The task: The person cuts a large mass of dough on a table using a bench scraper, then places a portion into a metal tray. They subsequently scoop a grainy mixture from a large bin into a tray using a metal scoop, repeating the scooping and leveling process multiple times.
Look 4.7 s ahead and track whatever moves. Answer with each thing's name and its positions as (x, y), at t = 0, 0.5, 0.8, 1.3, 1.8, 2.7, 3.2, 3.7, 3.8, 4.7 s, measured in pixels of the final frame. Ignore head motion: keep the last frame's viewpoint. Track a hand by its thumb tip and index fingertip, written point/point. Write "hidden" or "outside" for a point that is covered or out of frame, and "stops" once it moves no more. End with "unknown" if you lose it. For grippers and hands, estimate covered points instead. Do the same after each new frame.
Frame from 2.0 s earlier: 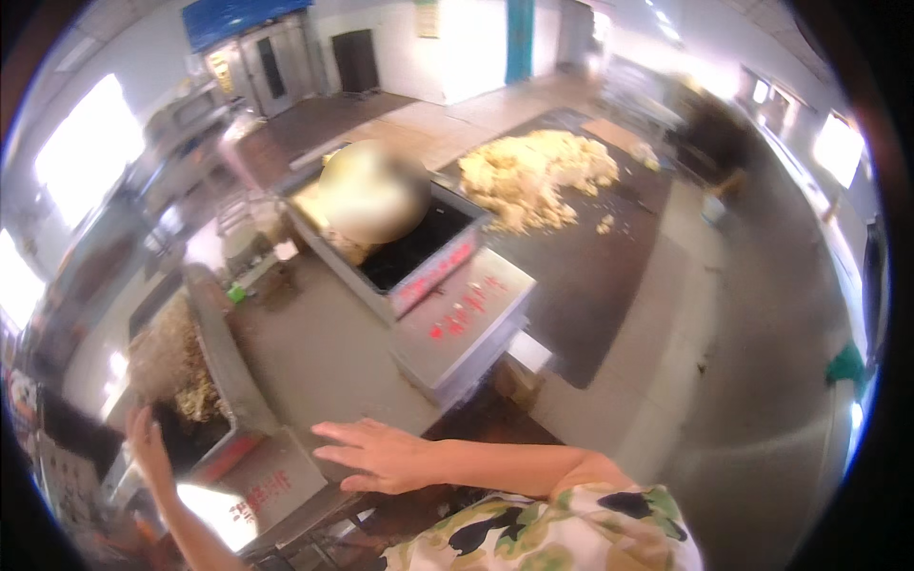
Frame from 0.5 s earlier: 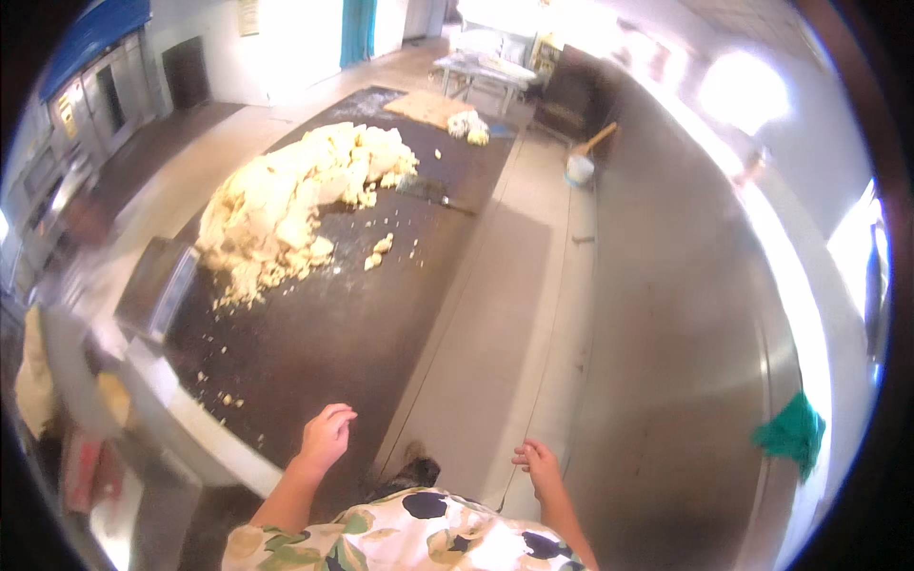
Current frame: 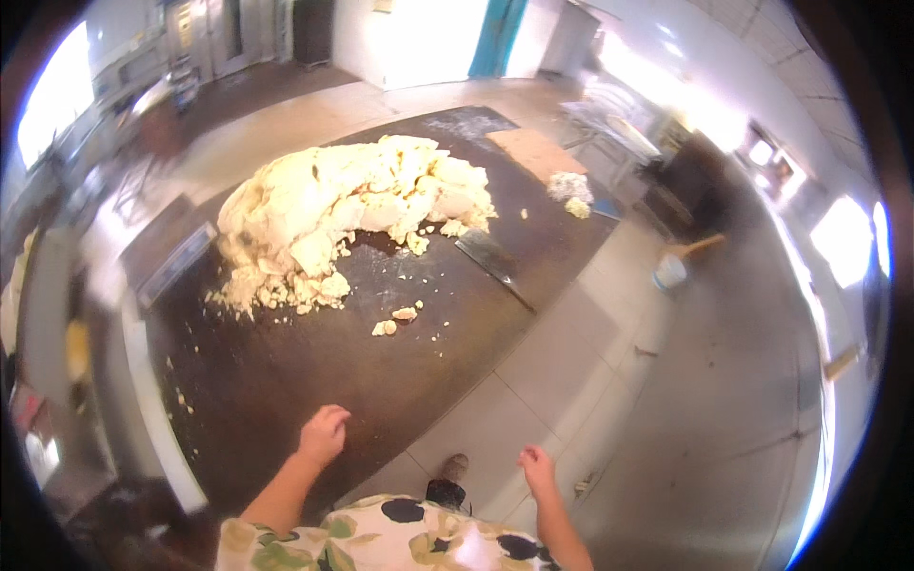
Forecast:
metal cleaver-style dough scraper: (493, 266) (493, 266) (490, 266) (490, 248) (493, 253) (512, 158) (464, 115) (423, 118) (423, 124) (431, 171)
left hand: (341, 424)/(347, 416) (395, 374)/(347, 362) (418, 304)/(387, 298) (530, 279)/(519, 259) (539, 284)/(536, 282) (535, 151)/(530, 147) (512, 86)/(510, 98) (466, 84)/(470, 99) (457, 89)/(462, 105) (455, 158)/(457, 168)
right hand: (519, 454)/(524, 447) (512, 319)/(518, 307) (524, 307)/(528, 301) (522, 255)/(519, 251) (521, 257)/(513, 253) (506, 172)/(498, 156) (482, 125)/(473, 119) (434, 138)/(431, 138) (428, 138)/(426, 140) (428, 188)/(430, 189)

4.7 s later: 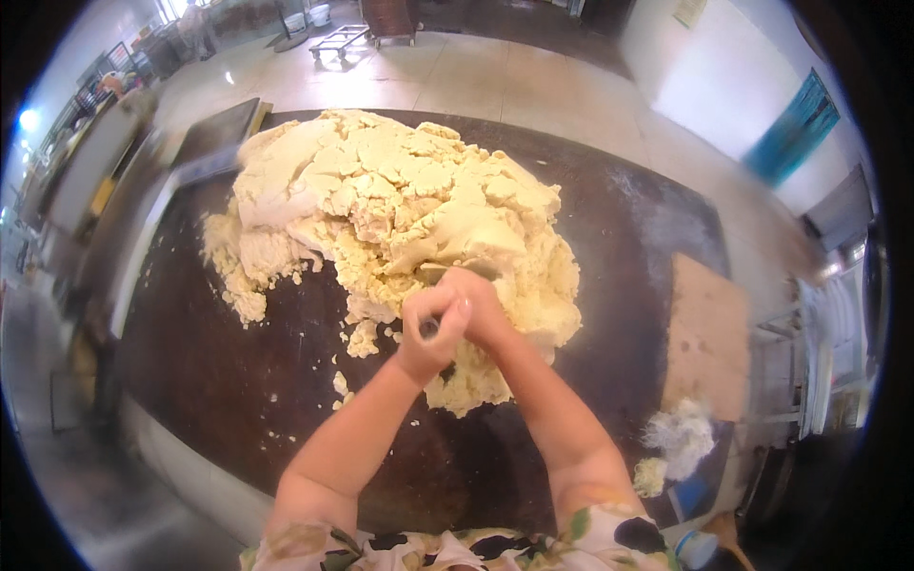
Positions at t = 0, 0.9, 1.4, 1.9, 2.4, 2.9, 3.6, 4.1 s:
metal cleaver-style dough scraper: (450, 277) (586, 271) (507, 255) (494, 272) (585, 310) (560, 295) (522, 420) (594, 432)
large cut chunk of yellow dough: hidden (503, 342) (476, 344) (474, 349) (476, 350) (475, 350) (449, 375) (452, 409)
left hand: (464, 303)/(449, 323) (532, 246)/(518, 221) (495, 294)/(465, 308) (483, 303)/(467, 302) (487, 312)/(464, 298) (500, 303)/(475, 298) (413, 360)/(417, 341) (442, 390)/(446, 363)
right hand: (434, 296)/(441, 297) (567, 276)/(564, 264) (488, 257)/(498, 257) (475, 278)/(485, 276) (578, 300)/(582, 303) (548, 287)/(557, 293) (518, 452)/(534, 447) (596, 443)/(607, 439)

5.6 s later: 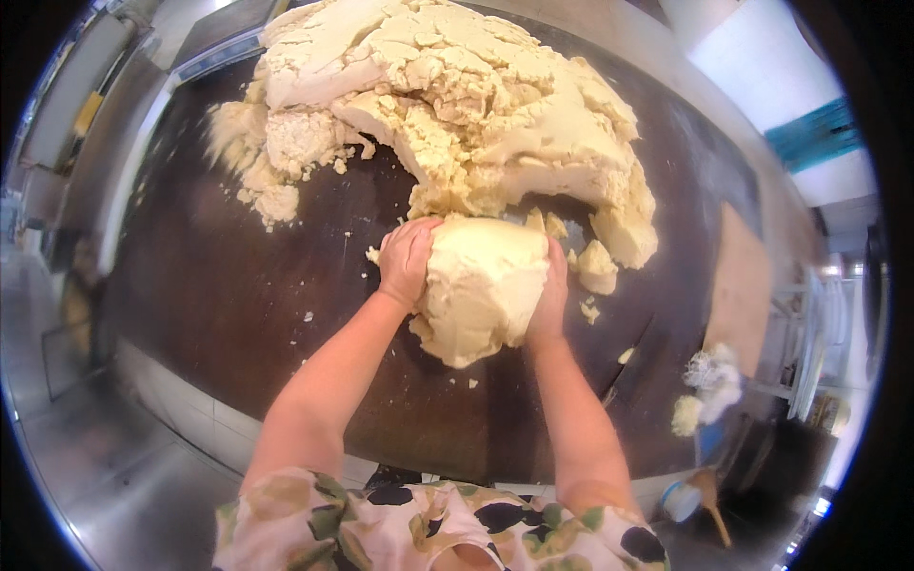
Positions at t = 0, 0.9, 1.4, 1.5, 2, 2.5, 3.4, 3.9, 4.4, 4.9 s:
large cut chunk of yellow dough: (478, 285) (479, 377) (500, 362) (500, 355) (396, 323) (132, 325) hidden hidden hidden hidden
left hand: (426, 234)/(437, 225) (401, 344)/(403, 303) (417, 332)/(436, 316) (426, 341)/(442, 317) (259, 492)/(167, 356) (55, 424)/(44, 339) unknown
right hand: (542, 265)/(539, 241) (555, 380)/(563, 329) (557, 336)/(537, 309) (547, 321)/(524, 294) (393, 312)/(379, 277) (131, 329)/(143, 291) unknown

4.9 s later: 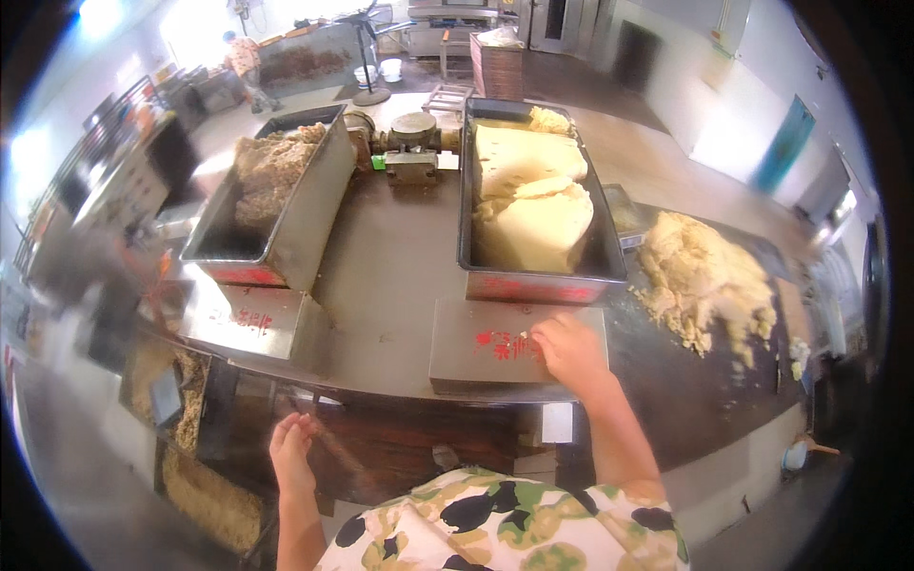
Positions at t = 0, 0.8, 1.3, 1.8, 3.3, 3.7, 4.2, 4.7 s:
left hand: (298, 426)/(298, 415) (277, 408)/(282, 399) (267, 428)/(272, 421) (259, 441)/(262, 434) (271, 460)/(272, 453) (259, 446)/(261, 439) (232, 383)/(235, 377) (201, 360)/(201, 353)
right hand: (537, 339)/(538, 334) (534, 337)/(539, 332) (481, 291)/(482, 276) (394, 373)/(426, 346) (373, 365)/(386, 332) (385, 374)/(399, 338) (396, 323)/(414, 298) (436, 224)/(428, 220)

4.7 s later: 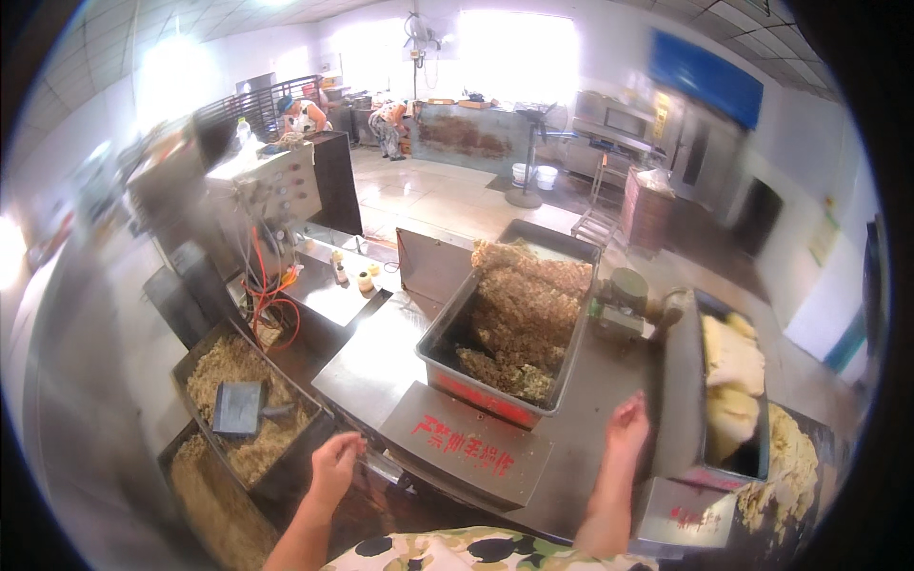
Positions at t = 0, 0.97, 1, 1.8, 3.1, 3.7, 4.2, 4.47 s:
left hand: (357, 447)/(360, 440) (551, 363)/(547, 340) (549, 360)/(545, 339) (531, 344)/(533, 336) (376, 150)/(386, 113) (401, 151)/(415, 123) (449, 198)/(435, 187) (496, 239)/(486, 247)
right hand: (641, 398)/(636, 393) (562, 319)/(547, 317) (559, 319)/(544, 317) (541, 324)/(532, 320) (511, 373)/(516, 373) (508, 377)/(515, 380) (504, 377)/(512, 378) (510, 376)/(513, 373)

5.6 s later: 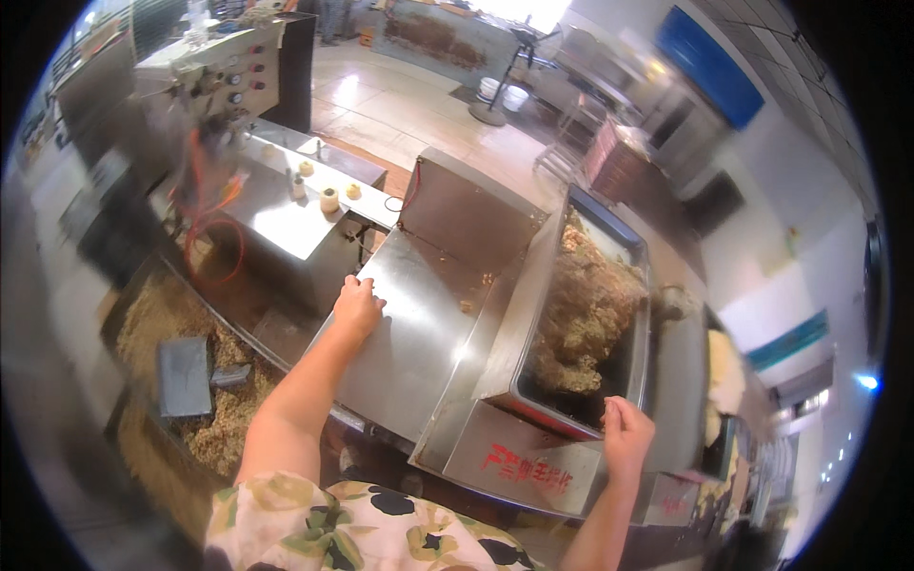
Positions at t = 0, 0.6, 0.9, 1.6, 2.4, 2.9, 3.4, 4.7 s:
left hand: (379, 303)/(372, 287) (471, 322)/(472, 302) (472, 308)/(469, 306) (470, 259)/(479, 238) (402, 265)/(406, 259) (478, 292)/(467, 281) (481, 284)/(473, 281) (365, 329)/(356, 321)

